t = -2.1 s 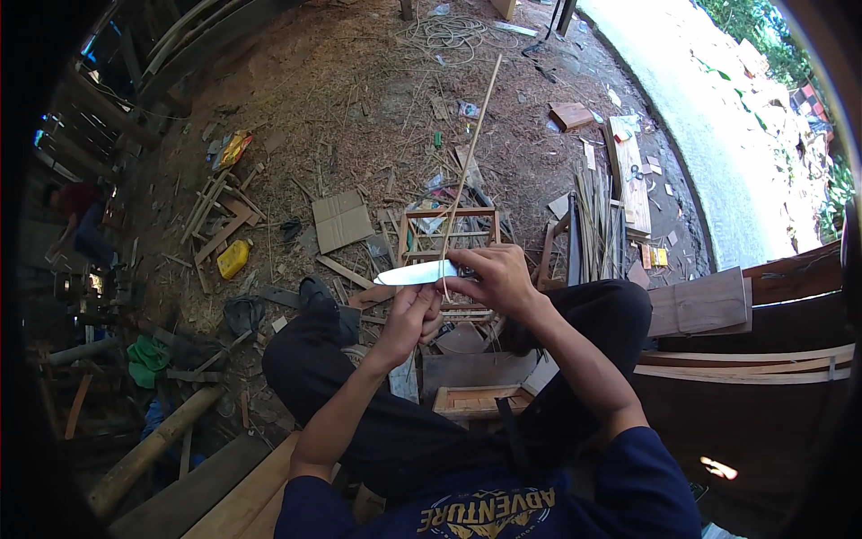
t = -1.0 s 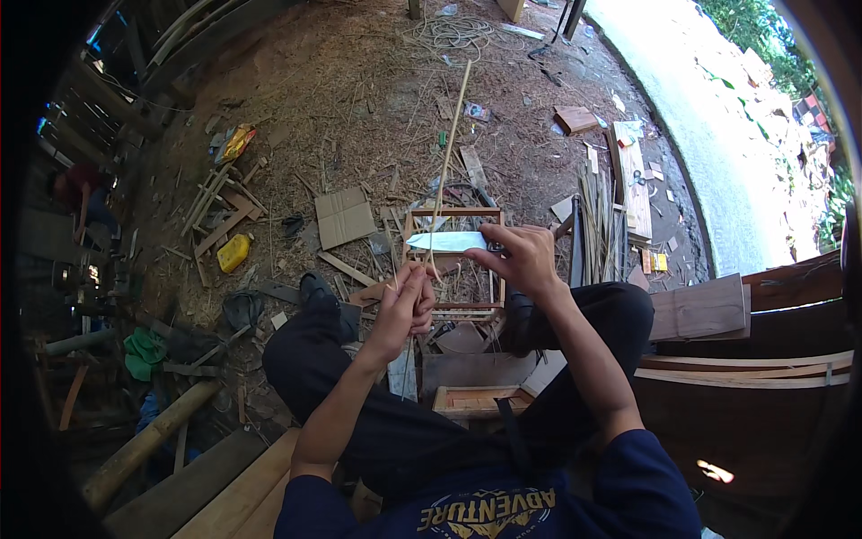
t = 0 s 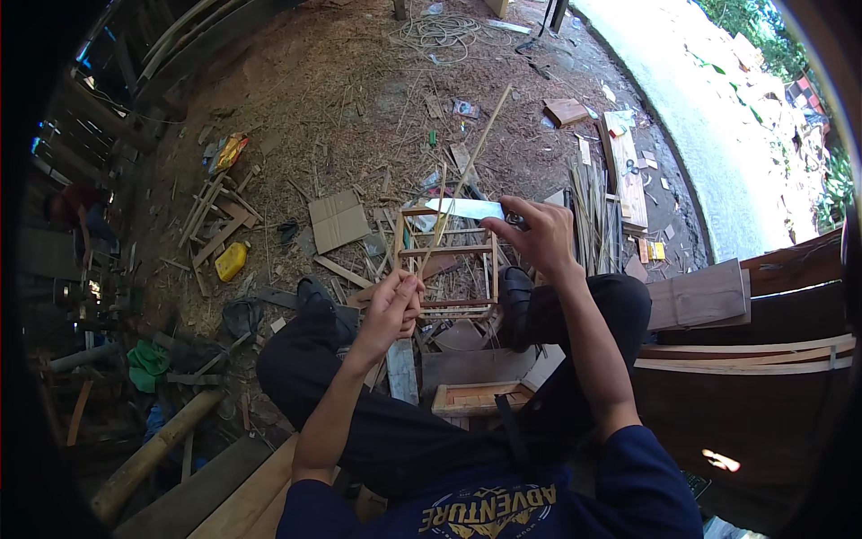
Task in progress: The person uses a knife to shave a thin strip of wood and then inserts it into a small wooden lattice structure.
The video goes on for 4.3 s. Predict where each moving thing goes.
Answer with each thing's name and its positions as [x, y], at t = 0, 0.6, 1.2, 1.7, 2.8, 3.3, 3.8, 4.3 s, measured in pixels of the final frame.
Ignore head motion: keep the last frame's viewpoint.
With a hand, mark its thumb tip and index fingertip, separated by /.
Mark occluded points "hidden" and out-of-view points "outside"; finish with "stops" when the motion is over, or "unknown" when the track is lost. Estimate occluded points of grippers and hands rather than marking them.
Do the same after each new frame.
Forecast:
knife with shiny blade and dark handle: [485, 210] [464, 227] [459, 246] [461, 244] [447, 265] [453, 253] [471, 218] [468, 236]
long thin wooden strip: [461, 187] [441, 191] [436, 274] [440, 278] [447, 291] [438, 285] [427, 294] [414, 278]
left hand: [411, 277]/[420, 289] [413, 282]/[415, 280] [432, 283]/[447, 289] [438, 285]/[450, 274] [445, 283]/[459, 283] [436, 281]/[449, 293] [425, 285]/[442, 284] [408, 267]/[423, 271]
right hand: [484, 224]/[502, 204] [464, 242]/[476, 216] [463, 256]/[474, 234] [464, 256]/[478, 236] [458, 278]/[463, 254] [456, 262]/[470, 243] [474, 227]/[487, 213] [467, 250]/[479, 226]

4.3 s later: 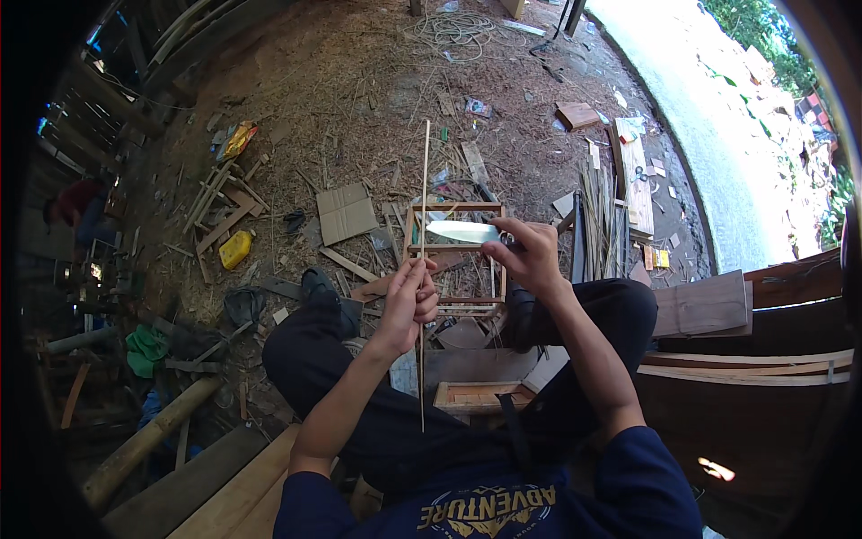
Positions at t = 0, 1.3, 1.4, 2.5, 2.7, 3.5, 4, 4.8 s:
knife with shiny blade and dark handle: [480, 233] [486, 218] [482, 216] [456, 256] [455, 256] [471, 243] [485, 222] [457, 254]
long thin wooden strip: [423, 274] [444, 278] [438, 281] [437, 310] [436, 285] [442, 294] [439, 299] [432, 328]
left hand: [418, 262]/[433, 266] [434, 279]/[444, 297] [427, 275]/[446, 293] [435, 277]/[451, 275] [430, 275]/[446, 276] [444, 283]/[452, 295] [443, 286]/[450, 299] [437, 267]/[447, 278]
right hand: [478, 247]/[491, 224] [488, 227]/[500, 214] [486, 228]/[498, 214] [459, 268]/[471, 246] [457, 269]/[469, 247] [469, 257]/[483, 234] [489, 235]/[504, 215] [456, 267]/[481, 254]

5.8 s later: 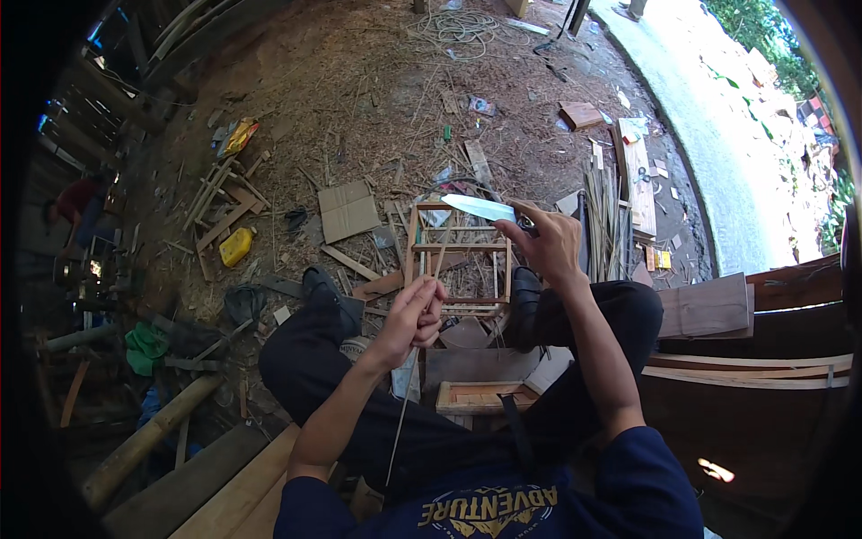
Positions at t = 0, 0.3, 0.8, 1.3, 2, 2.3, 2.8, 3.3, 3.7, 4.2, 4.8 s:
knife with shiny blade and dark handle: [497, 212] [471, 221] [448, 259] [448, 263] [515, 192] [472, 229] [447, 266] [448, 265] [457, 243] [503, 199] [503, 203]
long thin wooden strip: [422, 330] [415, 327] [435, 323] [434, 325] [445, 338] [426, 318] [435, 324] [429, 320] [434, 313] [466, 288] [497, 215]
left hand: [430, 283]/[441, 300] [420, 269]/[433, 283] [434, 274]/[449, 281] [437, 277]/[447, 284] [452, 290]/[464, 295] [427, 267]/[444, 265] [443, 279]/[448, 291] [429, 270]/[442, 279] [436, 270]/[444, 279] [458, 283]/[467, 293] [456, 282]/[461, 268]
right hand: [497, 225]/[514, 206] [474, 236]/[488, 218] [448, 272]/[466, 256] [449, 275]/[469, 260] [510, 208]/[526, 207] [473, 243]/[492, 233] [450, 272]/[463, 258] [452, 274]/[464, 259] [458, 256]/[470, 249] [486, 225]/[485, 229] [487, 223]/[485, 232]

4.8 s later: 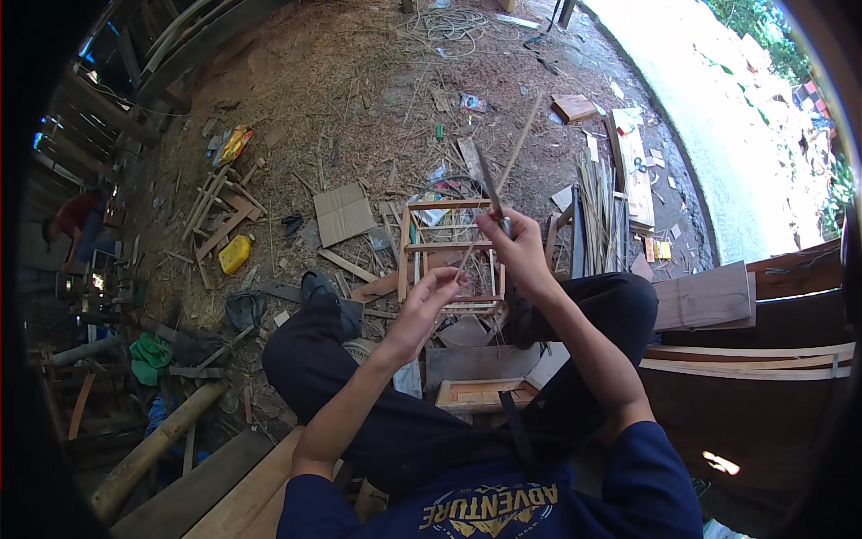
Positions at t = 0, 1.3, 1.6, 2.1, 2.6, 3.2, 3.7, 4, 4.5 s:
knife with shiny blade and dark handle: [494, 199] [436, 270] [436, 270] [434, 274] [440, 271] [439, 270] [439, 269] [441, 266] [448, 258]
long thin wooden strip: [489, 212] [446, 167] [470, 179] [475, 168] [475, 170] [472, 172] [469, 173] [466, 173] [458, 174]
left hand: [449, 281]/[455, 267] [423, 269]/[435, 263] [431, 274]/[441, 281] [429, 279]/[436, 280] [429, 282]/[439, 279] [430, 279]/[439, 279] [429, 277]/[439, 275] [428, 275]/[439, 276] [425, 269]/[436, 279]
right hand: [479, 220]/[477, 230] [441, 283]/[450, 259] [438, 284]/[451, 264] [438, 288]/[450, 264] [441, 285]/[454, 262] [445, 283]/[455, 259] [444, 282]/[455, 258] [447, 277]/[461, 255] [452, 272]/[467, 250]

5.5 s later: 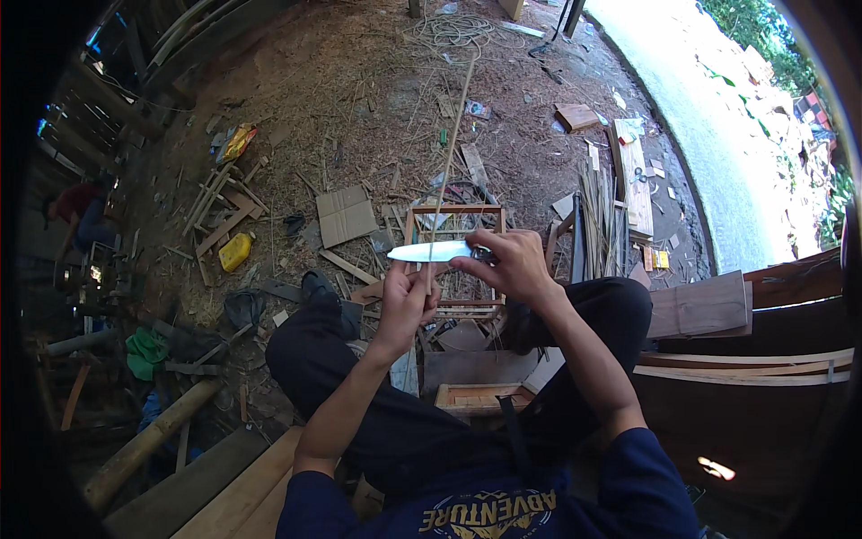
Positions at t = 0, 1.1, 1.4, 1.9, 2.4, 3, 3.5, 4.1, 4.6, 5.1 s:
knife with shiny blade and dark handle: [451, 251] [457, 248] [521, 188] [449, 243] [513, 191] [500, 197] [506, 187] [470, 214] [488, 202] [465, 212]
long thin wooden strip: [443, 189] [459, 236] [464, 253] [449, 228] [447, 254] [442, 261] [440, 265] [441, 260] [439, 251] [439, 239]
left hand: [424, 258]/[432, 256] [443, 283]/[449, 282] [443, 300]/[447, 307] [435, 273]/[444, 281] [429, 285]/[435, 293] [423, 292]/[426, 294] [424, 290]/[424, 294] [423, 286]/[426, 293] [422, 283]/[427, 290] [425, 271]/[411, 240]
right hand: [455, 264]/[473, 244] [465, 264]/[476, 237] [521, 204]/[533, 193] [457, 256]/[468, 237] [510, 209]/[524, 206] [499, 214]/[509, 211] [507, 207]/[517, 201] [476, 229]/[489, 225] [491, 216]/[492, 224] [467, 236]/[473, 228]

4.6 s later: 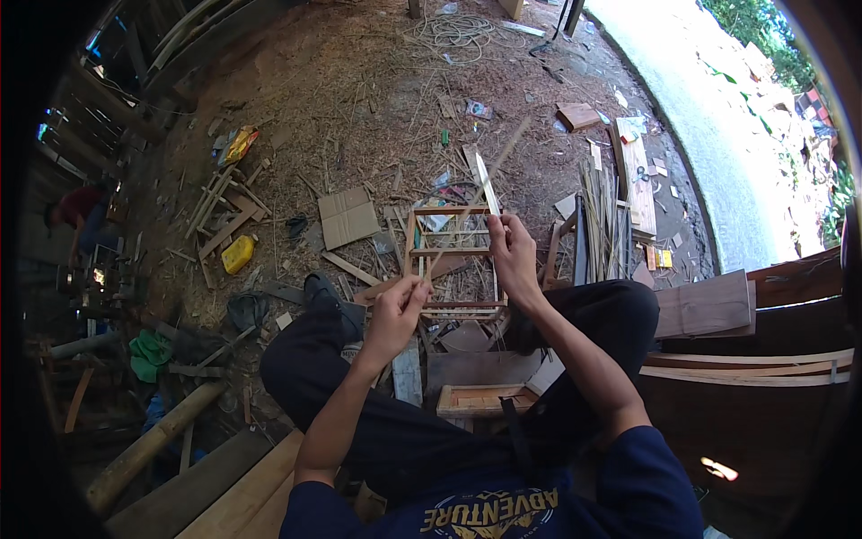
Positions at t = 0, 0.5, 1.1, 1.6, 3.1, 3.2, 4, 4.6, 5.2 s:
knife with shiny blade and dark handle: [492, 202] [468, 213] [429, 272] [427, 273] [460, 237] [455, 244] [435, 276] [438, 279] [480, 220]
long thin wooden strip: [442, 252] [441, 240] [438, 223] [443, 215] [433, 201] [433, 202] [458, 206] [455, 232] [459, 268]
left hand: [425, 285]/[430, 291] [427, 272]/[414, 241] [422, 267]/[426, 264] [420, 272]/[429, 269] [418, 271]/[429, 272] [418, 270]/[429, 270] [438, 282]/[447, 275] [440, 284]/[448, 291] [448, 291]/[460, 296]
right hand: [494, 217]/[496, 224] [470, 237]/[476, 229] [437, 288]/[447, 274] [440, 289]/[437, 261] [466, 251]/[490, 251] [461, 256]/[486, 255] [445, 287]/[462, 274] [449, 291]/[460, 272] [483, 237]/[497, 233]

